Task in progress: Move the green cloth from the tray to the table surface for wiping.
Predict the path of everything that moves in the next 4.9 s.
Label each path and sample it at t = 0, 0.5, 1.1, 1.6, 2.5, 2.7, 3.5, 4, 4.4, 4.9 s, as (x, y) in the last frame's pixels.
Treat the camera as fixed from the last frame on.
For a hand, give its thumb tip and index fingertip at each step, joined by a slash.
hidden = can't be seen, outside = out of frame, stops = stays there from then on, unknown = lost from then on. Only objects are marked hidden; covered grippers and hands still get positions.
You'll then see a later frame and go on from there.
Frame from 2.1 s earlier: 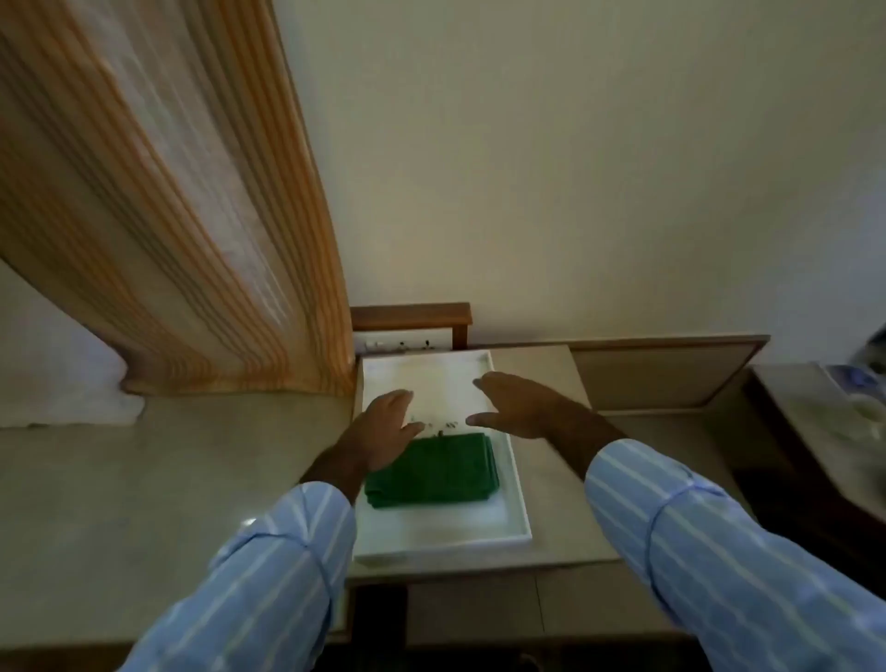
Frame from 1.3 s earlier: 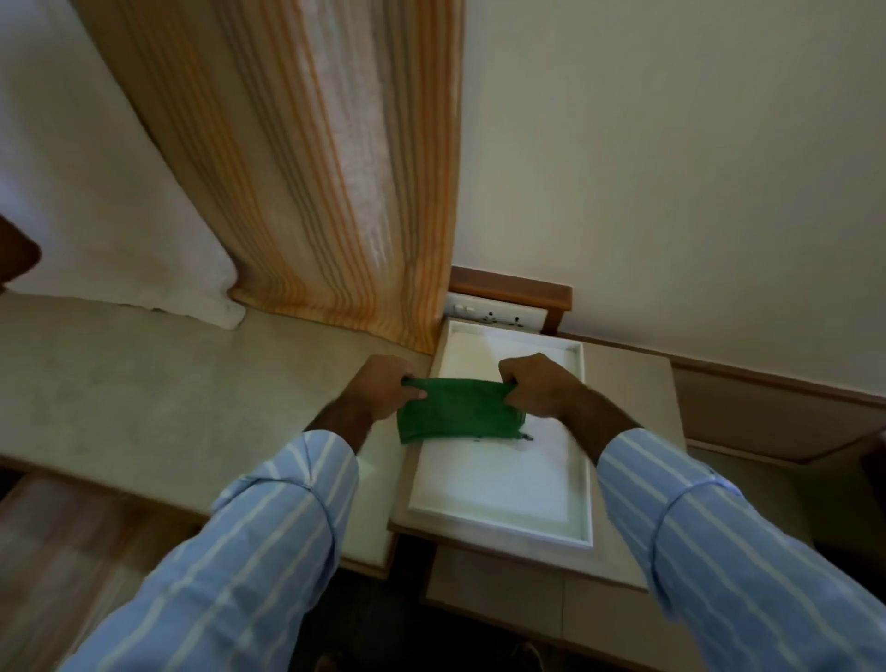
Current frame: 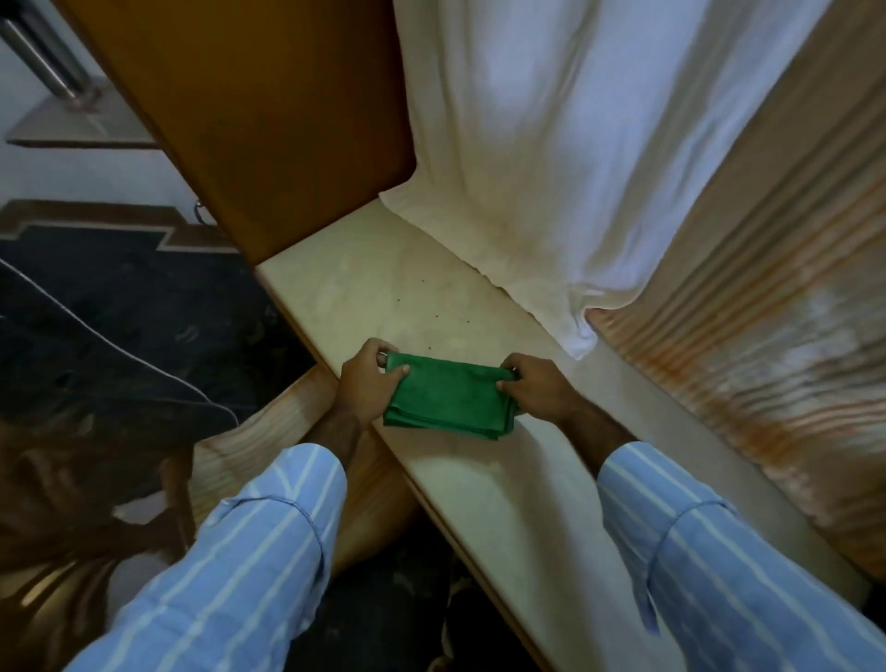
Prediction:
folded green cloth: (448, 396) (436, 398) (441, 360) (444, 320) (440, 274) (423, 293) (484, 318) (472, 323) (452, 363) (444, 277)
left hand: (406, 367)/(395, 355) (403, 372)/(400, 353) (440, 382)/(430, 352) (441, 342)/(433, 313) (441, 289)/(436, 264) (424, 310)/(418, 284) (487, 336)/(482, 307) (472, 339)/(467, 312) (452, 384)/(449, 350) (454, 290)/(437, 268)
right hand: (504, 384)/(505, 380) (472, 389)/(482, 395) (518, 382)/(528, 357) stops

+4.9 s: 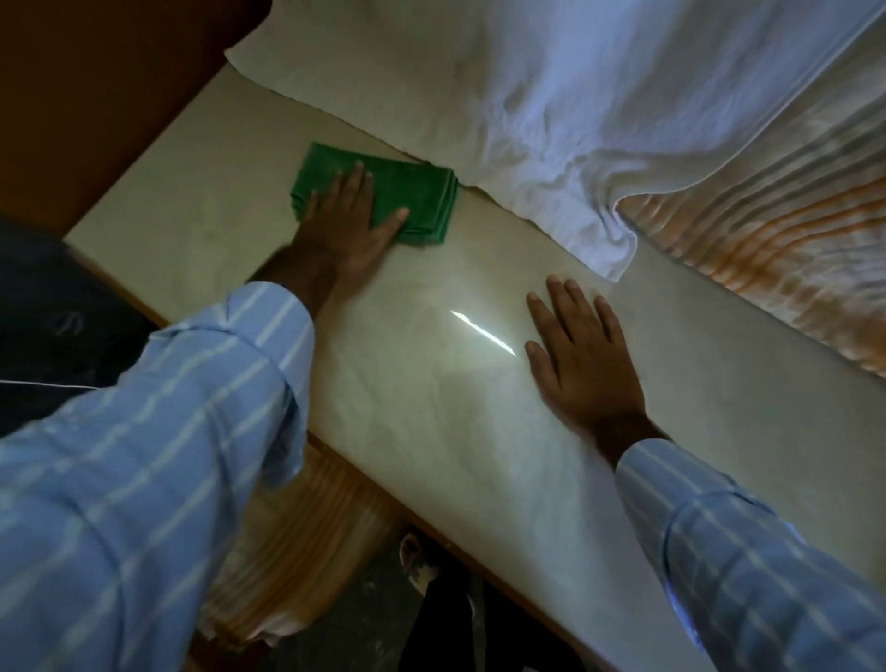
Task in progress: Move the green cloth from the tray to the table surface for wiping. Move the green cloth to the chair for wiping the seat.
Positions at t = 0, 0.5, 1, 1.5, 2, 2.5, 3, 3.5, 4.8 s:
folded green cloth: (381, 193) (406, 298) (400, 300) (330, 375) (239, 547) (208, 507) (191, 480) (199, 477) (251, 473)
left hand: (403, 213)/(364, 177) (438, 338)/(386, 286) (350, 300)/(311, 277) (297, 395)/(281, 382) (198, 590)/(193, 580) (172, 542)/(171, 535) (207, 501)/(176, 480) (189, 505)/(183, 470) (248, 508)/(241, 476)
right hand: (536, 341)/(540, 291) (535, 342)/(539, 292) (454, 307)/(478, 264) (357, 357)/(355, 347) (267, 532)/(258, 513) (241, 485)/(244, 474) (267, 442)/(265, 412) (275, 443)/(260, 416) (281, 438)/(261, 416)

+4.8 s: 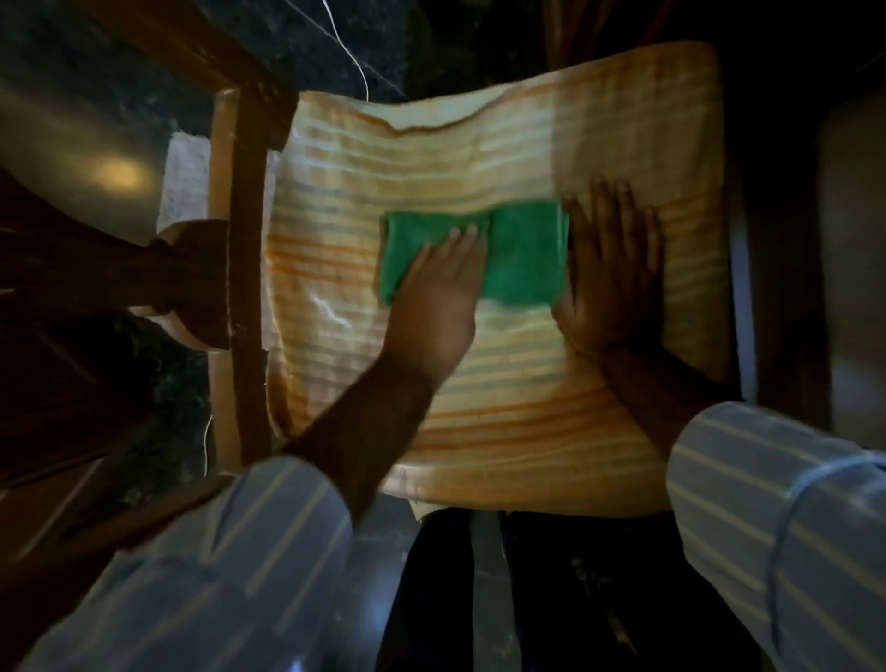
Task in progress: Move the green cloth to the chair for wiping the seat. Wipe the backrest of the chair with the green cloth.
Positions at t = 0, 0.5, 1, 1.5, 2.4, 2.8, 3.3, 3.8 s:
folded green cloth: (490, 252) (356, 291) (371, 344) (426, 247) (452, 299) (390, 216) hidden hidden
left hand: (447, 294)/(468, 240) (294, 328)/(302, 262) (337, 393)/(349, 333) (386, 284)/(387, 223) (395, 294)/(395, 282) (254, 184)/(215, 165) unknown
right hand: (570, 248)/(583, 187) (562, 247)/(584, 186) (564, 247)/(585, 186) (565, 247)/(584, 189) (479, 291)/(494, 280) (453, 206)/(473, 186) unknown

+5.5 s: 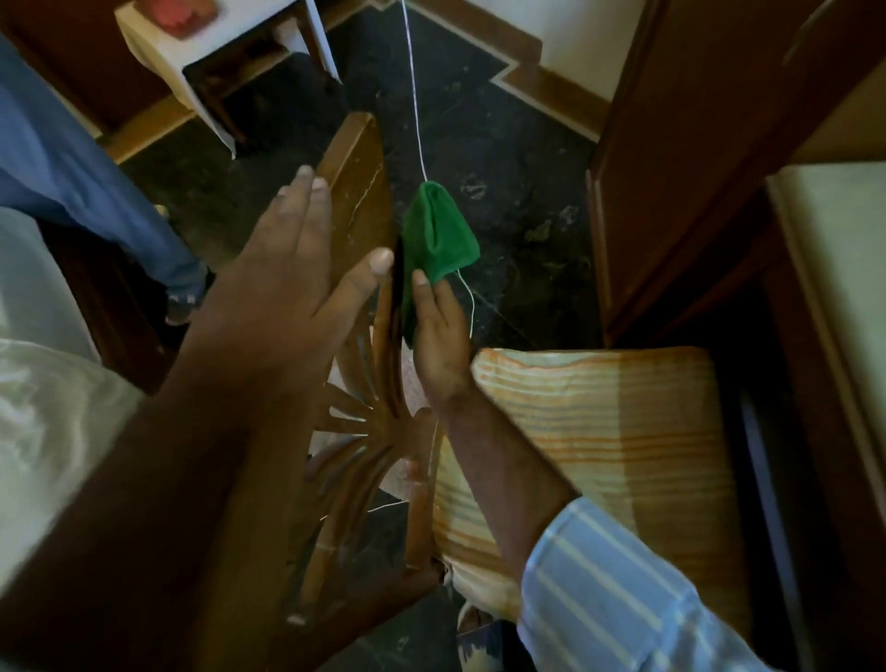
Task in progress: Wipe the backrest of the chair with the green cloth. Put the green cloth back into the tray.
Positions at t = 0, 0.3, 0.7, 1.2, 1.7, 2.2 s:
folded green cloth: (435, 247) (444, 218) (511, 310) outside hidden hidden
left hand: (375, 255)/(317, 181) (399, 214)/(408, 231) (509, 302)/(505, 279) outside unknown
right hand: (418, 280)/(395, 283) (422, 289)/(411, 290) (588, 397)/(558, 290) unknown

